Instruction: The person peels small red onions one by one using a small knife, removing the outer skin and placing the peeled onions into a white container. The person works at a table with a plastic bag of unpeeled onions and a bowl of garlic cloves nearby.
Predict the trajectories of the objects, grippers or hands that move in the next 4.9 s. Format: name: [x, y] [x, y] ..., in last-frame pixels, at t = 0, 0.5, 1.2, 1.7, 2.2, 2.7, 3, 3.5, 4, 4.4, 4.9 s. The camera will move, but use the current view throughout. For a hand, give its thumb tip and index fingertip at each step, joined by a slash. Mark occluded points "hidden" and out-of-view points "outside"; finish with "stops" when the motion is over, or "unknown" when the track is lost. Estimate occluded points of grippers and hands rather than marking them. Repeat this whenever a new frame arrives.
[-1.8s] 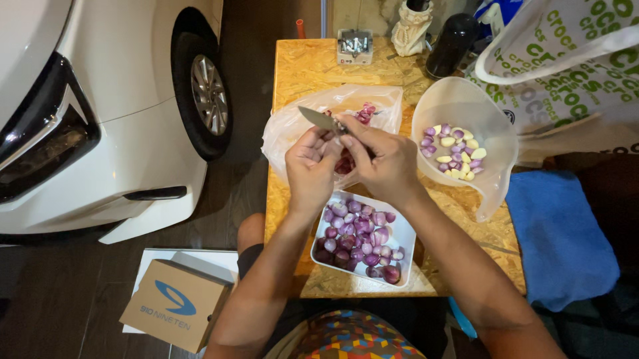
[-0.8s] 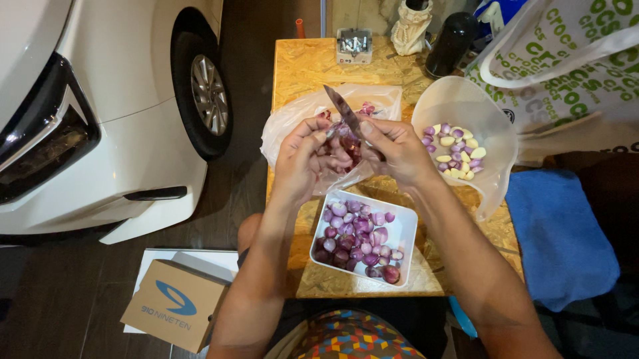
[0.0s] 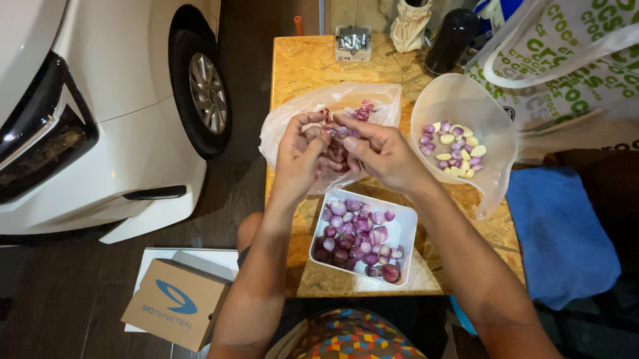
small knife: [341, 131] [346, 121] [357, 120] [330, 132] [330, 128] [340, 126] [349, 122] [348, 119] [327, 131] [337, 128] [345, 127]
left hand: [325, 136]/[324, 120] [307, 128]/[323, 122] [314, 129]/[331, 118] [316, 131]/[327, 122] [321, 132]/[330, 126] [320, 131]/[326, 116] [317, 133]/[322, 118] [310, 130]/[317, 114] [315, 132]/[321, 120] [321, 134]/[322, 117] [324, 138]/[323, 116]
right hand: [348, 142]/[335, 120] [359, 131]/[344, 121] [360, 138]/[363, 137] [347, 148]/[335, 117] [348, 145]/[336, 117] [358, 139]/[339, 122] [365, 132]/[344, 119] [364, 135]/[350, 109] [343, 148]/[330, 118] [350, 142]/[333, 118] [355, 143]/[341, 114]

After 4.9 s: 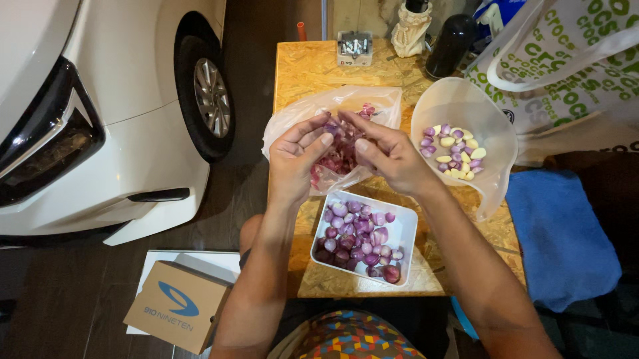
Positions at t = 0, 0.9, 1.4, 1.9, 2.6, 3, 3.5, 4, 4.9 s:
small knife: [348, 129] [337, 133] [360, 115] [339, 138] [331, 138] [351, 127] [348, 125] [349, 128] [342, 135]
left hand: [327, 139]/[327, 117] [322, 134]/[335, 127] [330, 144]/[336, 131] [317, 135]/[329, 121] [318, 137]/[332, 130] [325, 138]/[334, 123] [314, 133]/[328, 118] [321, 138]/[328, 124] [327, 141]/[323, 124]
right hand: [358, 145]/[344, 115] [356, 147]/[341, 127] [375, 130]/[359, 117] [356, 154]/[347, 117] [355, 153]/[338, 126] [363, 139]/[349, 118] [358, 140]/[347, 116] [361, 144]/[353, 111] [355, 150]/[343, 126]

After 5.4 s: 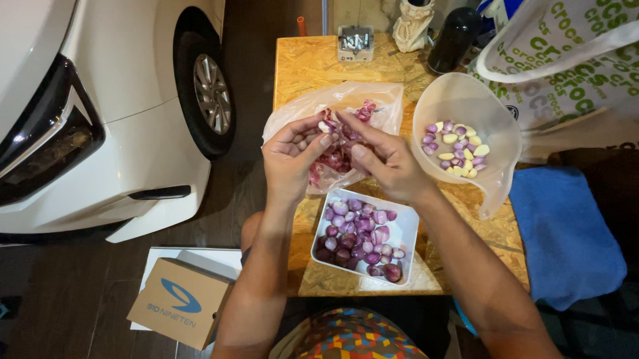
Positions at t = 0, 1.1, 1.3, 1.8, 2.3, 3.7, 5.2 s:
small knife: [345, 130] [353, 122] [355, 123] [367, 132] [366, 127] [376, 123] [340, 141]
small purple onion: [326, 128] [320, 126] [321, 127] [329, 133] [355, 164] hidden hidden
small reddish onion: [391, 272] [391, 272] [391, 272] [391, 272] [391, 272] [340, 146] [333, 142]
left hand: [325, 139]/[321, 119] [307, 128]/[322, 116] [308, 129]/[324, 115] [325, 144]/[329, 120] [354, 180]/[357, 159] [337, 153]/[337, 136] [333, 143]/[344, 137]
right hand: [355, 151]/[342, 116] [362, 136]/[352, 111] [363, 140]/[356, 115] [365, 141]/[360, 132] [370, 140]/[365, 128] [375, 144]/[356, 143] [355, 154]/[345, 121]

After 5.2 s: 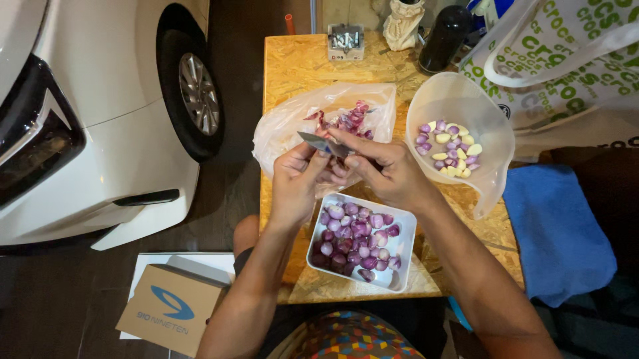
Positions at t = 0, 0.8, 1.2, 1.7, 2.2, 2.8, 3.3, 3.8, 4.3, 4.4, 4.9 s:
small knife: [332, 148] [332, 137] [341, 124] [326, 140] [327, 147] [322, 144] [332, 139] [323, 148] [318, 143] [320, 137] [327, 136]
left hand: [325, 149]/[336, 143] [317, 142]/[327, 136] [319, 152]/[318, 135] [321, 153]/[315, 128] [314, 146]/[327, 134] [319, 153]/[324, 136] [308, 152]/[329, 140] [308, 152]/[322, 137] [318, 153]/[326, 137] [319, 153]/[329, 138] [313, 150]/[325, 139]
right hand: [348, 161]/[336, 127] [355, 149]/[336, 138] [362, 129]/[341, 129] [345, 155]/[334, 118] [345, 160]/[331, 125] [340, 159]/[328, 132] [354, 147]/[327, 139] [340, 162]/[325, 130] [339, 157]/[325, 128] [340, 151]/[329, 126] [350, 147]/[327, 136]

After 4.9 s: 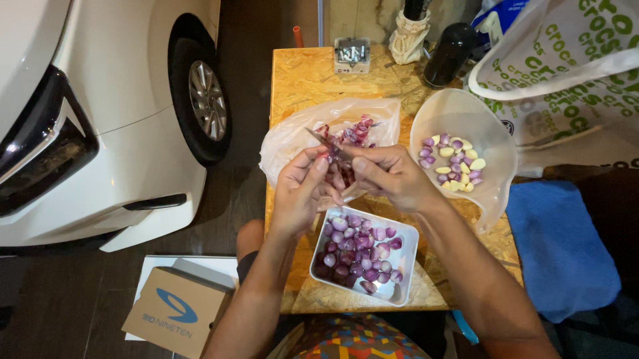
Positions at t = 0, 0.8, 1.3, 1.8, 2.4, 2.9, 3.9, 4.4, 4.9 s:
small knife: [334, 150] [338, 143] [333, 145] [343, 148] [324, 157] [323, 154] [321, 156] [334, 145] [337, 151]
left hand: [321, 162]/[332, 151] [321, 164]/[320, 145] [318, 162]/[313, 144] [321, 164]/[315, 145] [317, 162]/[315, 141] [321, 165]/[313, 146] [322, 167]/[313, 148] [320, 166]/[316, 147] [318, 166]/[312, 143]
right hand: [357, 161]/[335, 148] [355, 156]/[340, 147] [349, 163]/[338, 146] [348, 160]/[364, 160] [348, 174]/[335, 138] [342, 168]/[330, 143] [342, 172]/[328, 144] [353, 160]/[336, 141] [343, 169]/[330, 144]

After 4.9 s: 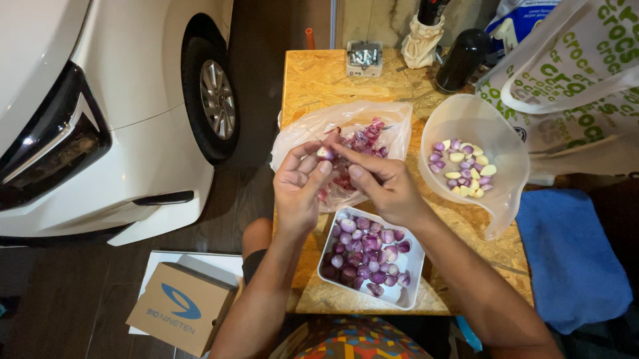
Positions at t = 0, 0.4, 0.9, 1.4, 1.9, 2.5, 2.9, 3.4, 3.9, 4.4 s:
small knife: [344, 152] [338, 148] [345, 152] [330, 162] [340, 166] [348, 147] [353, 153] [339, 143] [353, 139] [329, 158]
right hand: [350, 170]/[337, 145] [356, 165]/[340, 147] [354, 173]/[344, 138] [353, 177]/[336, 154] [355, 179]/[339, 154] [365, 159]/[345, 141] [357, 176]/[344, 136] [357, 162]/[341, 144] [370, 154]/[353, 138] [346, 175]/[333, 148]

